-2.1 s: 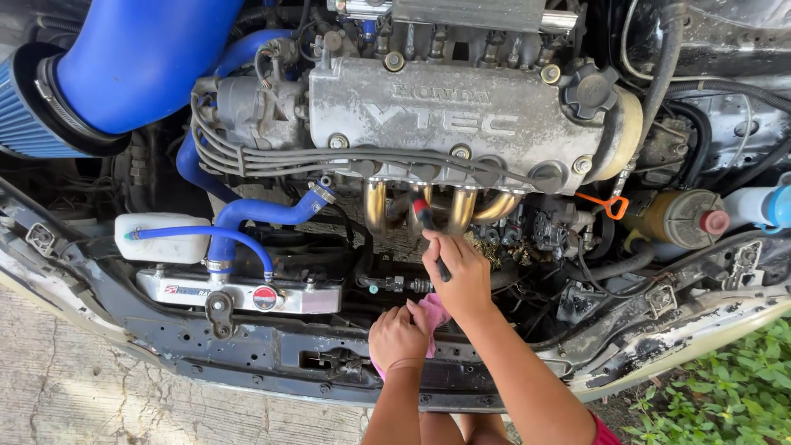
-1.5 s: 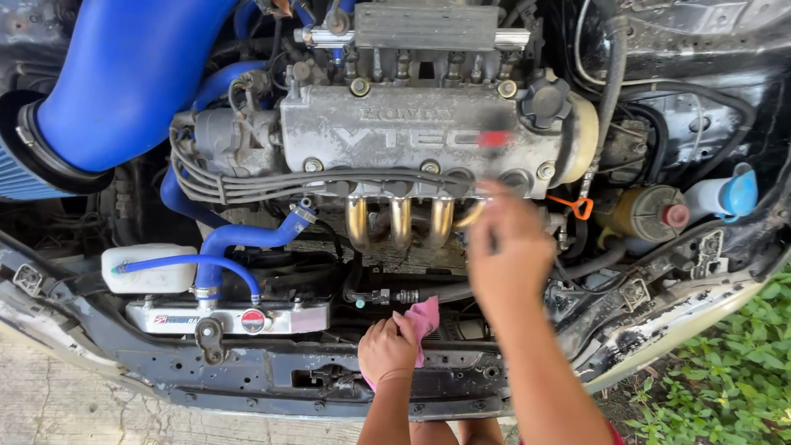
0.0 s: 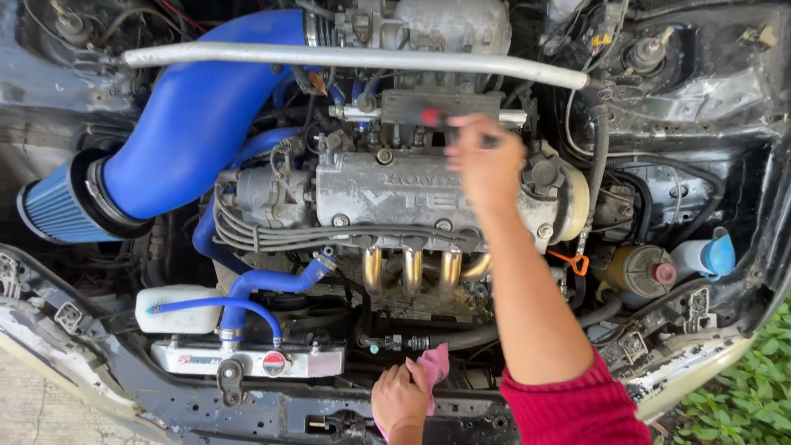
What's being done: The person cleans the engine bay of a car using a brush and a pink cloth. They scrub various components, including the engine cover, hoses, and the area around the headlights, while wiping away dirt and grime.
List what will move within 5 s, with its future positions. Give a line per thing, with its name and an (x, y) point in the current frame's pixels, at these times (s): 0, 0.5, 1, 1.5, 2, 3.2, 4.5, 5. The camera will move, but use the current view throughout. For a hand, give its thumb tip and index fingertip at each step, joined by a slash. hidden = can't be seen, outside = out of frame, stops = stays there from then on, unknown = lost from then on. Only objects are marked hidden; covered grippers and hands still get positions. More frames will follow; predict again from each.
black detailing brush with red collar: (450, 126) (486, 150) (571, 219) (607, 255) (560, 348) (695, 435) outside outside
pink cloth: (429, 371) (427, 366) (426, 363) (426, 364) (429, 383) outside (478, 431) (509, 417)
left hand: (407, 360)/(412, 379) (405, 359)/(411, 379) (403, 350)/(407, 375) (405, 356)/(408, 374) (393, 372)/(405, 392) outside/(416, 439) outside/(459, 414) (515, 437)/(483, 402)
right hand: (469, 126)/(450, 123) (492, 160)/(477, 154) (593, 226)/(562, 222) (641, 263)/(617, 261) (557, 364)/(553, 341) outside/(694, 441) outside outside

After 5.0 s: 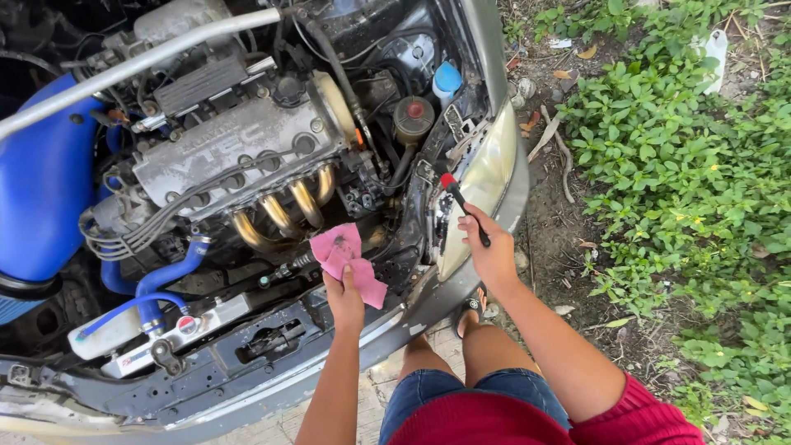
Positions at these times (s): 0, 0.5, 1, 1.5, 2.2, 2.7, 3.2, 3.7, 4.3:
black detailing brush with red collar: (462, 204) (555, 164) (628, 109) (582, 114) (618, 24) outside outside outside outside
pink cloth: (345, 260) (381, 233) (389, 208) (412, 162) (415, 175) (412, 174) (419, 179) (421, 172) (420, 153)
left hand: (346, 267)/(329, 262) (387, 241)/(368, 238) (386, 215)/(373, 212) (444, 159)/(423, 150) (449, 177)/(424, 157) (448, 175)/(423, 154) (447, 177)/(426, 156) (451, 166)/(435, 155) (438, 154)/(422, 155)
right hand: (470, 221)/(465, 209) (595, 164)/(569, 162) (683, 102)/(647, 103) (633, 109)/(601, 112) (670, 12)/(638, 19) outside outside outside outside

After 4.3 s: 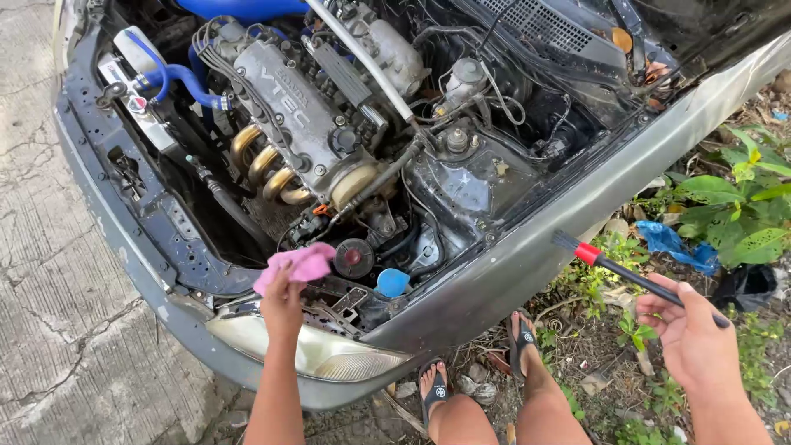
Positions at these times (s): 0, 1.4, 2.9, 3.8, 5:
black detailing brush with red collar: (633, 277) (783, 85) (723, 86) (714, 86) (740, 91)
pink cloth: (295, 267) (503, 244) (545, 206) (550, 209) (550, 211)
left hand: (298, 285)/(295, 270) (498, 255)/(496, 248) (565, 202)/(551, 189) (571, 211)/(556, 196) (569, 211)/(556, 197)
right hand: (683, 286)/(651, 279) outside/(780, 86) (738, 74)/(707, 85) (719, 74)/(710, 100) (749, 87)/(731, 93)

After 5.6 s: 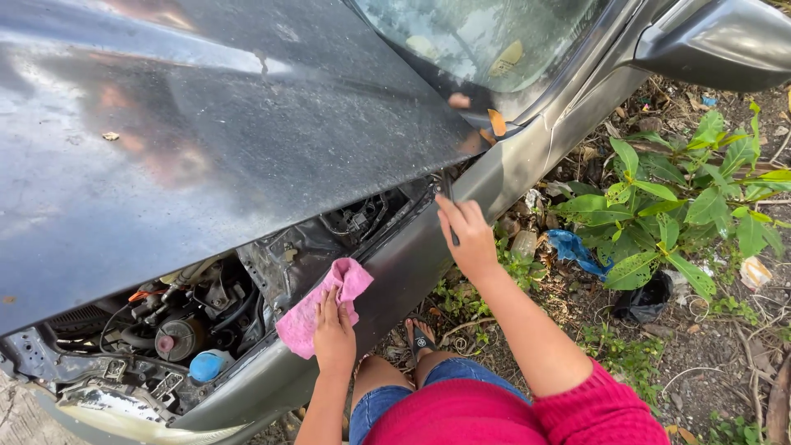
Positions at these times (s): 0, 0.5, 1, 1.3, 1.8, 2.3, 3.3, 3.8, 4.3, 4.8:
black detailing brush with red collar: (449, 208) (444, 181) (444, 187) (448, 201) (473, 191) (440, 185) (454, 188) (466, 191) (461, 192) (442, 213)
pink cloth: (323, 305) (324, 307) (323, 305) (323, 307) (324, 309) (323, 306) (323, 307) (329, 298) (356, 277) (353, 282)
left hand: (343, 306)/(337, 286) (344, 309)/(337, 288) (344, 307)/(336, 287) (345, 308)/(338, 288) (344, 309)/(338, 293) (343, 307)/(338, 293) (342, 306)/(337, 293) (350, 293)/(345, 279) (383, 278)/(378, 256) (379, 282)/(376, 260)
right hand: (441, 211)/(439, 196) (442, 171)/(451, 192) (433, 197)/(437, 198) (446, 183)/(434, 178) (472, 175)/(451, 178) (436, 184)/(438, 191) (449, 179)/(454, 191) (469, 198)/(465, 191) (456, 198)/(451, 186) (437, 210)/(434, 192)

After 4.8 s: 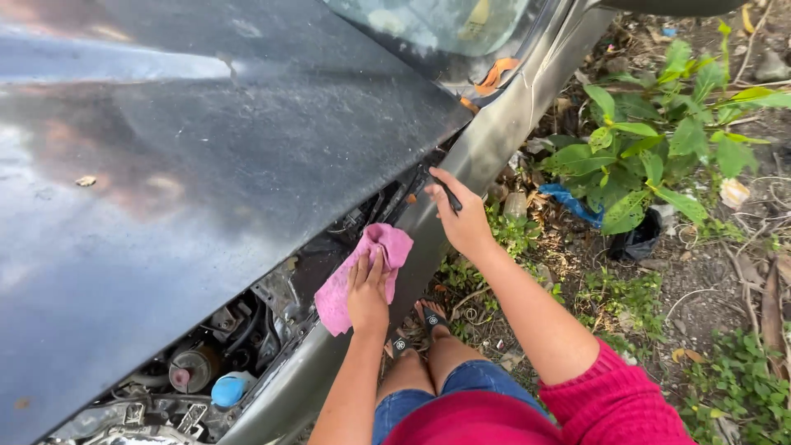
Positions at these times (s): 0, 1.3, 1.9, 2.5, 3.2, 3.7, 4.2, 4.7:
black detailing brush with red collar: (442, 188) (420, 164) (435, 179) (435, 174) (428, 180) (434, 177) (441, 175) (448, 170)
right hand: (437, 186)/(430, 168) (414, 171)/(421, 176) (427, 173)/(419, 161) (429, 165)/(428, 149) (421, 174)/(420, 161) (422, 174)/(422, 162) (432, 166)/(430, 154) (437, 170)/(435, 161)

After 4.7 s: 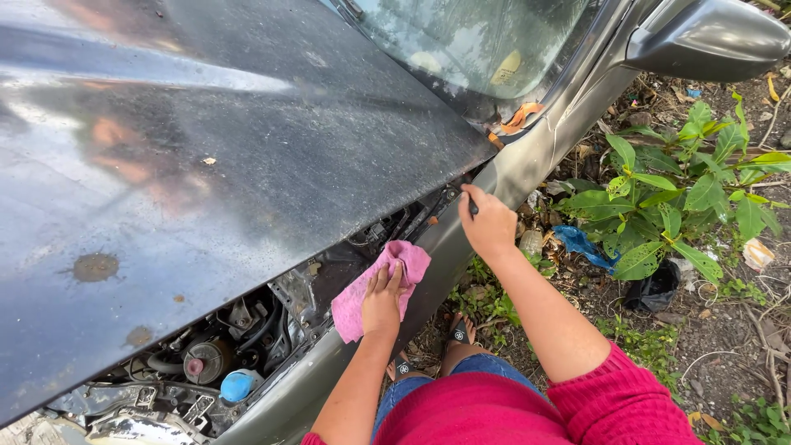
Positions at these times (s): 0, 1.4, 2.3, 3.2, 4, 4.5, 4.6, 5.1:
black detailing brush with red collar: (470, 198) (494, 147) (536, 108) (556, 108) (529, 154) (455, 191) (456, 204) (469, 198)
pink cloth: (378, 288) (378, 288) (379, 288) (403, 262) (404, 262) (393, 271) (386, 276) (368, 295)
left hand: (406, 291)/(399, 265) (405, 288)/(397, 264) (405, 289)/(398, 265) (428, 256)/(416, 242) (435, 252)/(418, 240) (408, 264)/(401, 260) (393, 276)/(387, 274) (395, 297)/(377, 273)
right hand: (460, 197)/(459, 189) (495, 157)/(486, 152) (544, 88)/(530, 104) (553, 94)/(547, 111) (534, 143)/(522, 164) (448, 189)/(450, 194) (452, 192)/(447, 195) (463, 188)/(452, 184)

